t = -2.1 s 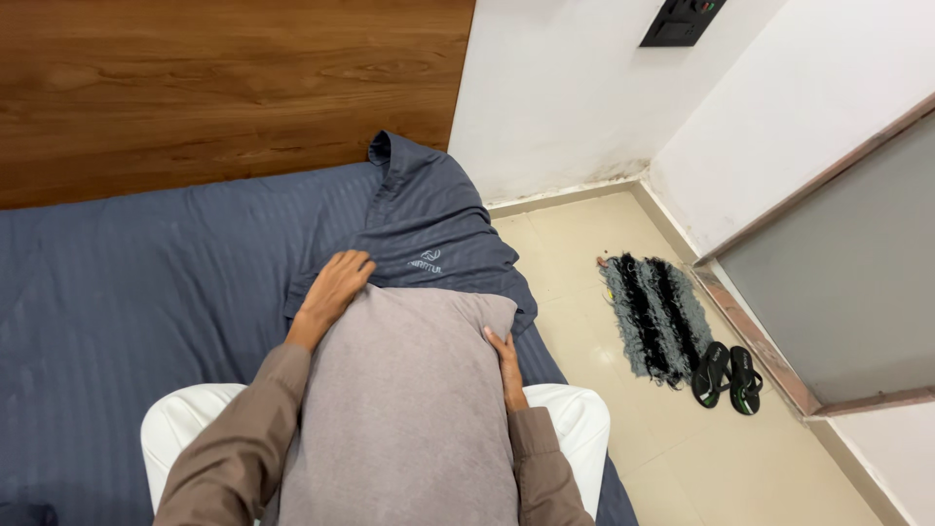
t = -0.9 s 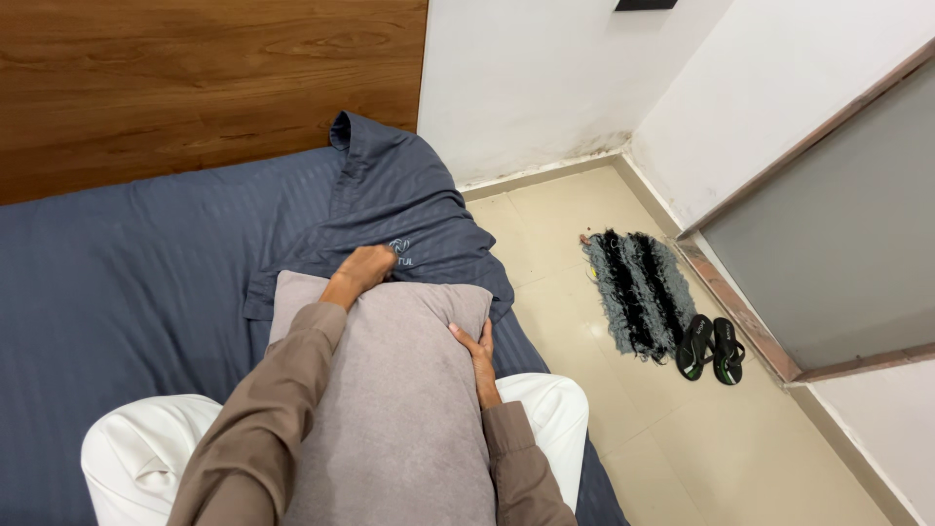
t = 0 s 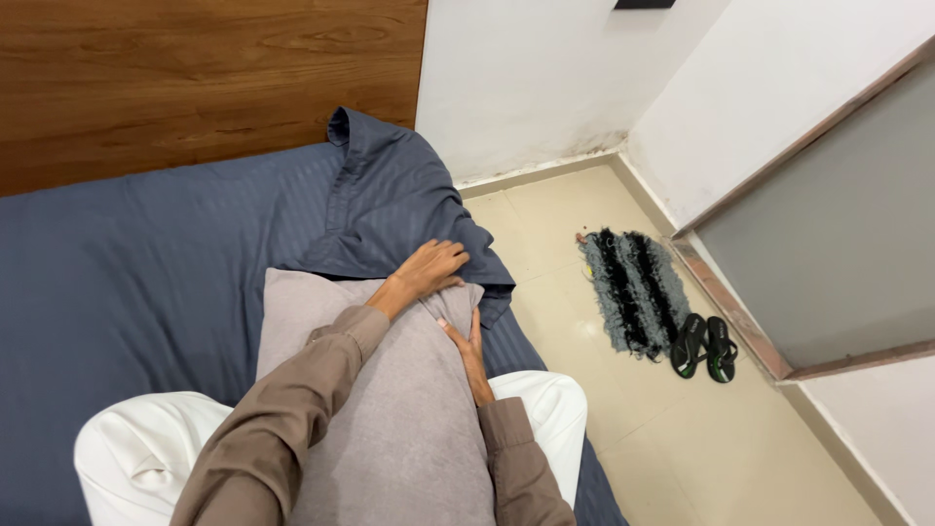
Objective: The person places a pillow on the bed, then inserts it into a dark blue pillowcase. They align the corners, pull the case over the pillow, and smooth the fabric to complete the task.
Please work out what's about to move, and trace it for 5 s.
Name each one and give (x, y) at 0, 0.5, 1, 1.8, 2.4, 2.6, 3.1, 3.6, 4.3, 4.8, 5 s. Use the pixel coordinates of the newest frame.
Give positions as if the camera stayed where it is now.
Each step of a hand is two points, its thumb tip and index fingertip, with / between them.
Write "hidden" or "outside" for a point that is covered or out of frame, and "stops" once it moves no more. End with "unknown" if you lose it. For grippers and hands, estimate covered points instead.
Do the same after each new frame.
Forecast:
mauve-grey pillow: (392, 402) (415, 400) (382, 383) (400, 379) (398, 384) (399, 388) (406, 389) (406, 395) (406, 385) (391, 403) (408, 389)
dark blue pillowcase: (397, 212) (384, 213) (372, 198) (374, 204) (364, 205) (362, 204) (356, 206) (361, 216) (369, 205) (358, 212) (362, 210)
left hand: (468, 279)/(465, 263) (423, 270)/(437, 259) (284, 264)/(282, 242) (299, 266)/(309, 262) (250, 260)/(252, 252) (256, 278)/(253, 270) (276, 278)/(281, 266) (283, 302)/(281, 289) (291, 301)/(274, 295) (315, 283)/(308, 258) (379, 278)/(386, 259)
right hand: (445, 320)/(467, 297) (459, 294)/(473, 272) (402, 284)/(417, 253) (295, 354)/(280, 304) (296, 343)/(293, 288) (285, 348)/(286, 282) (279, 360)/(287, 302) (287, 343)/(303, 297) (301, 360)/(311, 284) (325, 347)/(349, 293) (330, 356)/(356, 301)

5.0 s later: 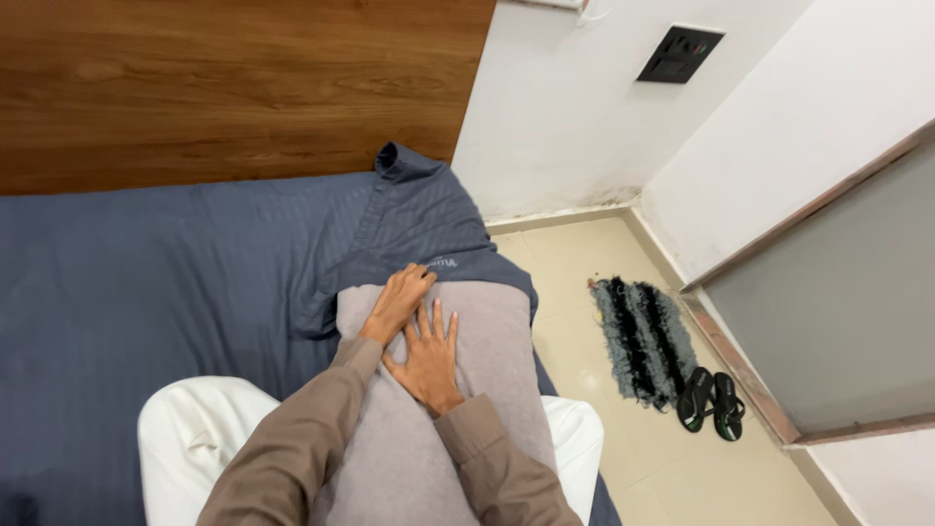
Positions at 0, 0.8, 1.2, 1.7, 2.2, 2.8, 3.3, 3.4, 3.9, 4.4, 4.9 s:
mauve-grey pillow: (438, 392) (422, 397) (427, 391) (420, 400) (411, 410) (413, 409) (423, 407) (429, 409) stops
left hand: (424, 290)/(432, 274) (462, 295)/(460, 277) (518, 288)/(525, 282) (510, 322)/(513, 316) (320, 307)/(306, 285) (321, 304)/(320, 288) (330, 347)/(316, 332) (326, 349)/(311, 331) (358, 306)/(368, 288) (369, 318)/(371, 300) (426, 321)/(432, 315)
right hand: (379, 352)/(405, 307) (520, 321)/(506, 325) (509, 326)/(498, 315) (511, 330)/(502, 330) (492, 322)/(516, 296) (313, 367)/(326, 314) (344, 348)/(353, 307) (341, 349)/(353, 312) (328, 371)/(358, 317) (335, 364)/(363, 320) (330, 363)/(363, 319)

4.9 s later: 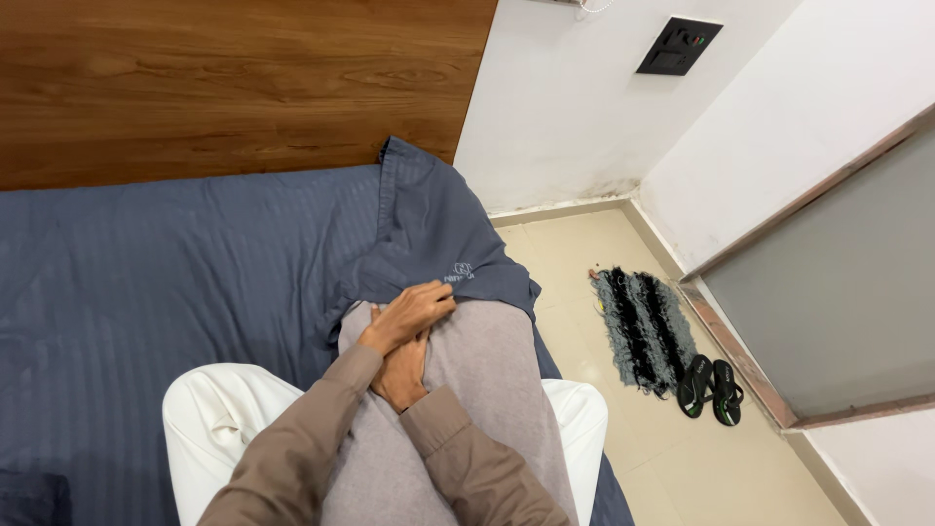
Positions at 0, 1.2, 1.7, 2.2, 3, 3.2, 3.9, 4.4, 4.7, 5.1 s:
left hand: (440, 306)/(446, 300) (355, 280)/(348, 269) (340, 317)/(326, 294) (423, 297)/(428, 287) (451, 298)/(454, 291) (501, 296)/(514, 278) (527, 328)/(529, 327) (483, 319)/(491, 311) (433, 295)/(446, 276) (365, 300)/(360, 284)
right hand: (349, 346)/(379, 304) (373, 324)/(370, 284) (364, 334)/(371, 304) (369, 354)/(391, 309) (535, 330)/(526, 332) (535, 330)/(517, 329) (522, 328)/(506, 326) (536, 323)/(538, 324) (534, 325)/(537, 327) (533, 344)/(539, 350)

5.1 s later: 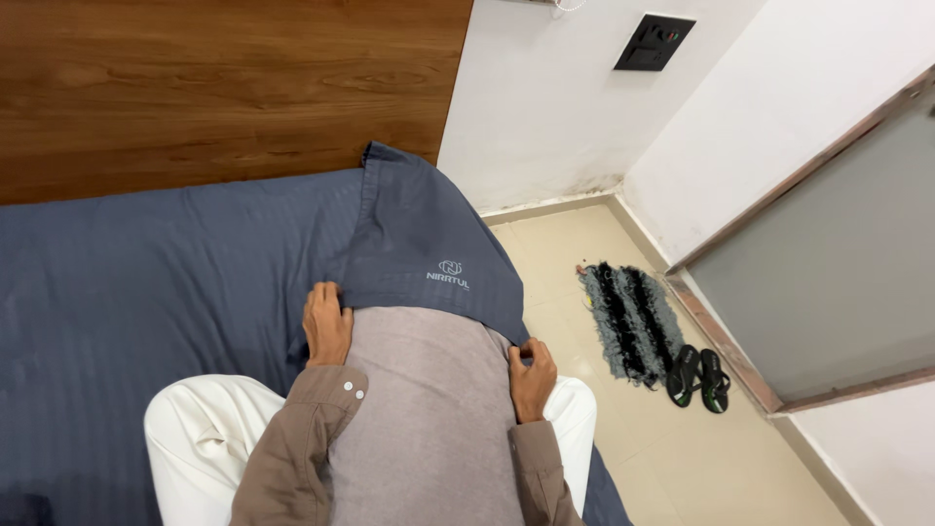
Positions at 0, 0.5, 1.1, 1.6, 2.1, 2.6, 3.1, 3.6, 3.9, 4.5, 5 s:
mauve-grey pillow: (427, 400) (428, 363) (415, 387) (434, 387) (433, 383) (430, 383) (433, 385) (432, 385) (432, 383) (420, 391) (421, 383)
dark blue pillowcase: (424, 245) (421, 217) (414, 234) (415, 235) (407, 232) (411, 232) (415, 239) stops
left hand: (345, 308)/(340, 292) (327, 284)/(324, 262) (337, 308)/(327, 299) (329, 306)/(323, 294) (320, 320)/(308, 302) (360, 306)/(364, 285) (372, 325)/(381, 304) (406, 295)/(419, 276) (423, 302)/(435, 285) (431, 307)/(437, 295) (515, 296)/(516, 294)
right hand: (516, 346)/(523, 351) (533, 270)/(531, 262) (472, 316)/(473, 290) (346, 363)/(346, 325) (347, 354)/(349, 316) (382, 337)/(384, 301) (383, 339)/(392, 309) (409, 330)/(434, 295) (412, 331)/(438, 302) (504, 316)/(507, 315) (505, 325)/(493, 314)

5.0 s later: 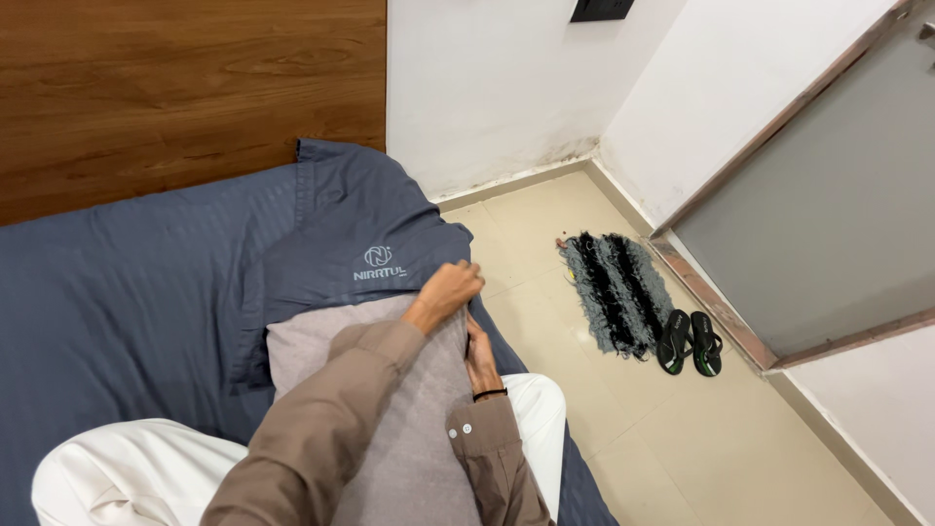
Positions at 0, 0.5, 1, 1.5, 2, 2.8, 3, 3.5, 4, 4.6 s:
mauve-grey pillow: (380, 392) (377, 401) (349, 411) (367, 418) (369, 416) (368, 418) (364, 420) (335, 430) (335, 430) (322, 433)
dark blue pillowcase: (356, 237) (359, 240) (337, 246) (346, 237) (337, 240) (326, 248) (324, 249) (314, 250) (316, 251) (293, 244)
left hand: (470, 286)/(471, 284) (451, 319)/(456, 304) (249, 339)/(228, 316) (257, 324)/(250, 314) (250, 365)/(238, 351) (257, 360)/(274, 336) (258, 359)/(270, 341) (261, 349)/(267, 337) (239, 326)/(215, 289) (208, 372)/(202, 330)
right hand: (466, 318)/(453, 306) (476, 321)/(469, 331) (430, 324)/(440, 302) (245, 383)/(252, 347) (265, 367)/(268, 330) (261, 382)/(275, 341) (264, 383)/(273, 346) (313, 337)/(300, 306) (319, 350)/(296, 334) (286, 349)/(271, 337)

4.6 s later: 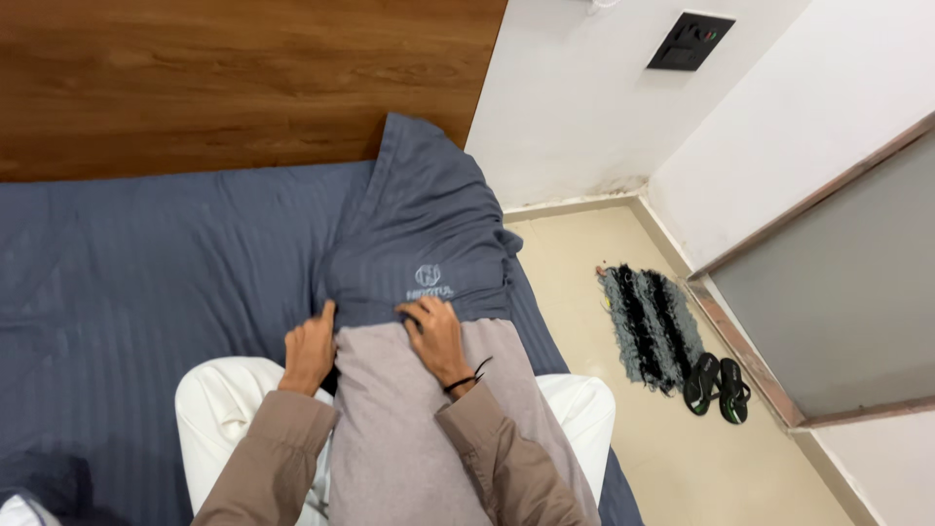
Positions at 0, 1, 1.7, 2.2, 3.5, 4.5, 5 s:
mauve-grey pillow: (427, 392) (433, 387) (432, 367) (432, 367) (432, 367) (430, 396) (441, 397)
dark blue pillowcase: (421, 234) (433, 239) (423, 270) (428, 256) (426, 212) (409, 244) (417, 248)
left hand: (327, 329)/(328, 294) (342, 328)/(340, 309) (352, 240)/(330, 235) (381, 230)/(379, 217) (409, 302)/(408, 281) (319, 340)/(311, 314) (346, 341)/(339, 320)
right hand: (410, 317)/(403, 304) (520, 337)/(508, 307) (527, 261)/(524, 282) (508, 200)/(507, 189) (460, 301)/(449, 290) (396, 372)/(391, 340) (345, 413)/(345, 343)

